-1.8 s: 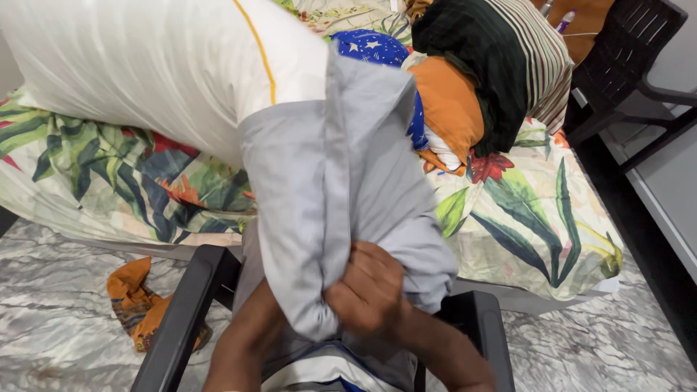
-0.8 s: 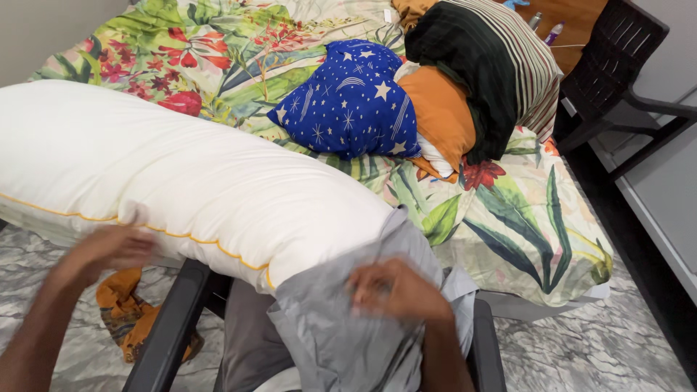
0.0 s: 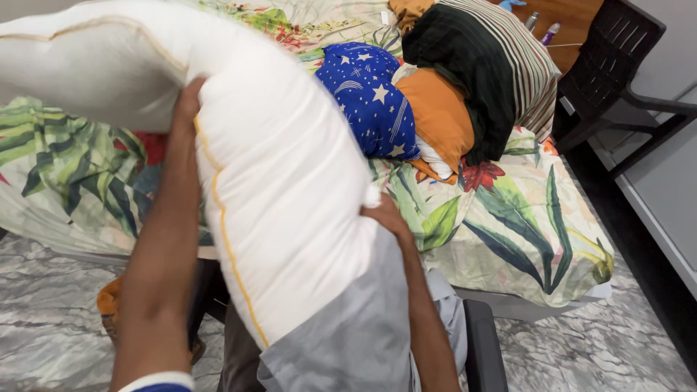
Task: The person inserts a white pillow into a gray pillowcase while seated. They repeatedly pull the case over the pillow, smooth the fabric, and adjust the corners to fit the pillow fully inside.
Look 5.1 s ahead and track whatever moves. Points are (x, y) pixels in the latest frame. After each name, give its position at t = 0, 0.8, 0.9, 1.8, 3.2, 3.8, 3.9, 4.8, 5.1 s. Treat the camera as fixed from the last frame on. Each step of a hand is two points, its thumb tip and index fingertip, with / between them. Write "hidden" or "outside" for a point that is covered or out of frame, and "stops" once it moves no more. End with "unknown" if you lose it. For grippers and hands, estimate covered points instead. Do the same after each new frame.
long white pillow: (267, 152) (313, 145) (312, 146) (312, 135) (311, 122) (313, 118) (312, 122) (314, 118) (313, 117)
gray pillowcase: (354, 332) (336, 300) (335, 300) (342, 281) (336, 268) (331, 259) (330, 264) (345, 275) (346, 275)
left hand: (206, 75)/(219, 75) (287, 253)/(273, 224) (281, 262)/(272, 235) (258, 241)/(252, 239) (249, 227)/(248, 220) (243, 184)/(241, 186) (240, 185)/(238, 183) (322, 182)/(310, 181) (315, 174)/(306, 177)
right hand: (360, 211)/(359, 198) (375, 187)/(394, 176) (374, 205)/(388, 187) (404, 214)/(405, 206) (328, 207)/(337, 184) (332, 213)/(340, 189) (333, 222)/(343, 195) (359, 351)/(345, 329) (344, 338)/(336, 313)

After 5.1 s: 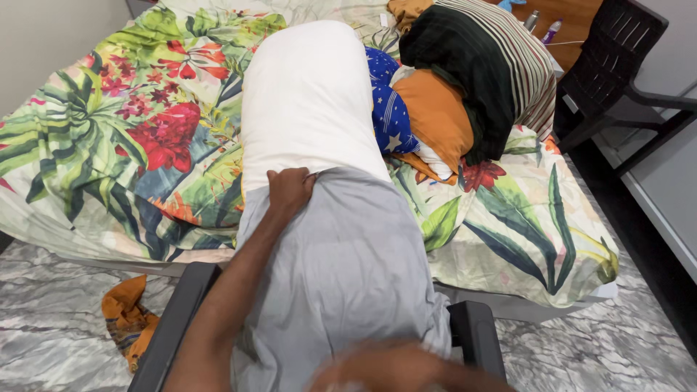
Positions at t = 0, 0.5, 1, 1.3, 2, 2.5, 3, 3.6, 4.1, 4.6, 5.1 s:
long white pillow: (309, 120) (309, 123) (293, 102) (291, 122) (289, 111) (290, 104) (288, 109) (290, 108) (289, 108) (286, 112) (293, 108)
gray pillowcase: (343, 278) (330, 282) (314, 266) (320, 284) (317, 280) (323, 273) stops
left hand: (312, 176)/(303, 180) (268, 181)/(261, 192) (233, 147)/(226, 146) (254, 174)/(215, 175) (277, 160)/(269, 165) (271, 168)/(253, 158) (244, 169)/(239, 176) (342, 189)/(318, 165) (312, 179)/(294, 162) (306, 186)/(302, 185) (262, 219)/(248, 218)
right hand: (340, 340)/(332, 315) (373, 203)/(383, 206) (365, 172)/(376, 169) (370, 196)/(389, 180) (351, 157)/(354, 154) (385, 181)/(387, 177) (377, 168)/(391, 165) (392, 205)/(386, 208) (347, 179)/(356, 165) (358, 189)/(362, 189) (380, 197)/(384, 199)

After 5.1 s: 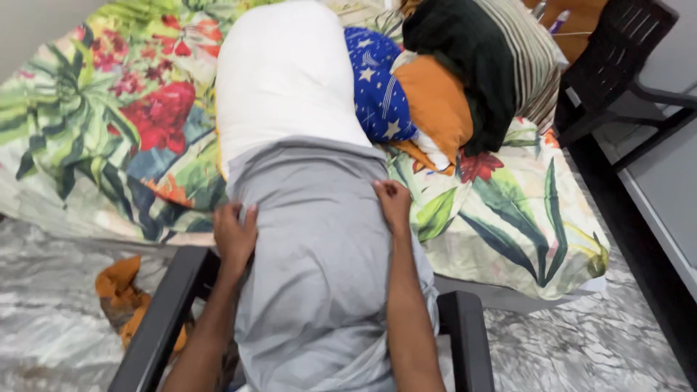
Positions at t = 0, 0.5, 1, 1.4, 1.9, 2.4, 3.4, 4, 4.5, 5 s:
long white pillow: (288, 93) (284, 89) (283, 92) (280, 91) (281, 96) (276, 89) (277, 97) (277, 94) (271, 97) (276, 93)
gray pillowcase: (321, 261) (320, 252) (320, 254) (319, 253) (322, 254) (321, 250) (325, 245) (321, 249) (319, 250) (326, 247)
left hand: (255, 206)/(241, 205) (234, 196)/(230, 203) (248, 208)/(236, 215) (235, 175)/(231, 185) (298, 189)/(292, 189) (303, 181)/(291, 169) (290, 189)/(286, 185) (312, 221)/(298, 197) (291, 192)/(283, 193) (299, 210)/(290, 206)
right hand: (375, 185)/(379, 188) (395, 195)/(398, 198) (389, 173)/(391, 176) (380, 196)/(389, 198) (379, 173)/(384, 175) (348, 179)/(351, 180) (389, 171)/(390, 171) (368, 204)/(372, 189) (357, 217)/(360, 204) (371, 189)/(377, 189)

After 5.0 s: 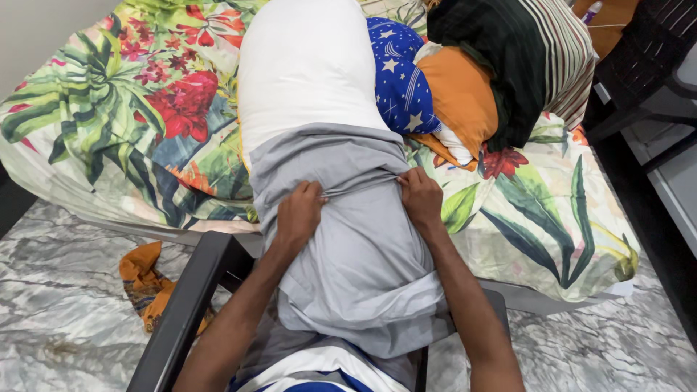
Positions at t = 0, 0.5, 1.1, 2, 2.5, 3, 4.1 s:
long white pillow: (308, 78) (308, 82) (314, 73) (274, 130) (268, 130) (254, 108) (261, 108)
gray pillowcase: (351, 237) (354, 241) (371, 232) (400, 257) (392, 282) (365, 254) (368, 257)
left hand: (326, 198)/(317, 194) (348, 194)/(313, 160) (355, 179)/(328, 163) (341, 283)/(336, 271) (333, 235)/(322, 230) (269, 187)/(262, 191) (291, 195)/(284, 173)
right hand: (399, 181)/(405, 181) (411, 196)/(412, 200) (397, 185)/(401, 171) (348, 310)/(350, 285) (408, 201)/(407, 193) (365, 133)/(362, 130) (388, 152)/(396, 132)

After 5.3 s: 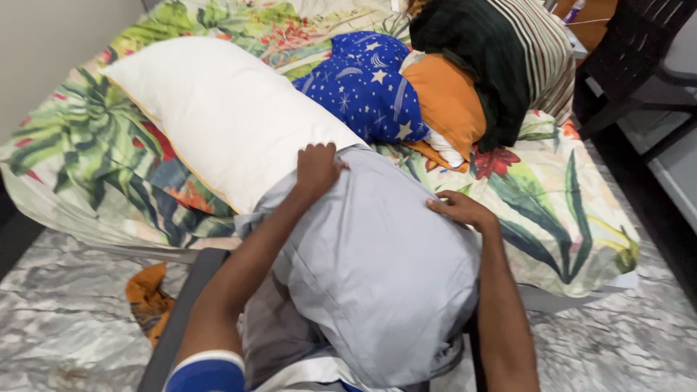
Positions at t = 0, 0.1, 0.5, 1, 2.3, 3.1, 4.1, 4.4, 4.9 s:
long white pillow: (242, 133) (239, 131) (219, 112) (240, 117) (238, 115) (239, 118) (238, 121) stops
gray pillowcase: (370, 261) (370, 260) (355, 245) (354, 253) (353, 256) (357, 260) (355, 257) (354, 261) (359, 263)
left hand: (340, 162)/(326, 154) (327, 176)/(311, 172) (270, 124)/(264, 139) (302, 167)/(282, 157) (315, 156)/(297, 151) (327, 192)/(303, 160) (350, 247)/(330, 216) (347, 253)/(327, 221) (346, 257)/(328, 227)
right hand: (427, 203)/(436, 197) (426, 203)/(435, 199) (420, 204)/(428, 199) (407, 207)/(410, 193) (393, 209)/(404, 183) (397, 205)/(410, 183) (347, 229)/(343, 194) (354, 197)/(367, 163) (356, 188)/(372, 160)

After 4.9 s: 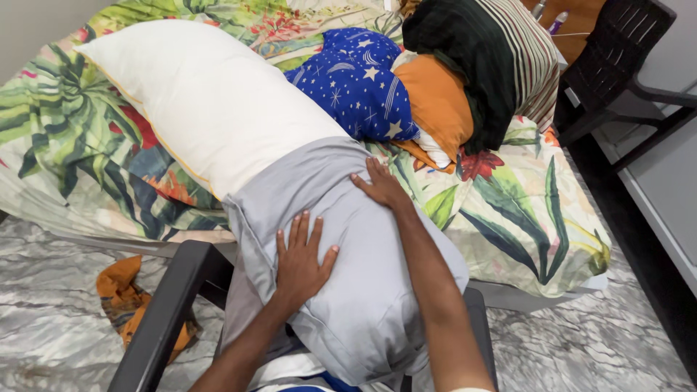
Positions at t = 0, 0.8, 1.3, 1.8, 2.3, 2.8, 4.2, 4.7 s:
left hand: (334, 249)/(317, 218) (337, 262)/(318, 229) (344, 277)/(323, 239) (343, 250)/(321, 214) (374, 218)/(355, 181) (381, 202)/(368, 170) (354, 233)/(348, 204) (347, 231)/(330, 197)
right hand: (345, 180)/(362, 153) (388, 216)/(399, 190) (374, 254)/(381, 215) (350, 269)/(354, 221) (408, 222)/(417, 202) (411, 219)/(418, 205) (356, 266)/(357, 227) (385, 238)/(396, 201)

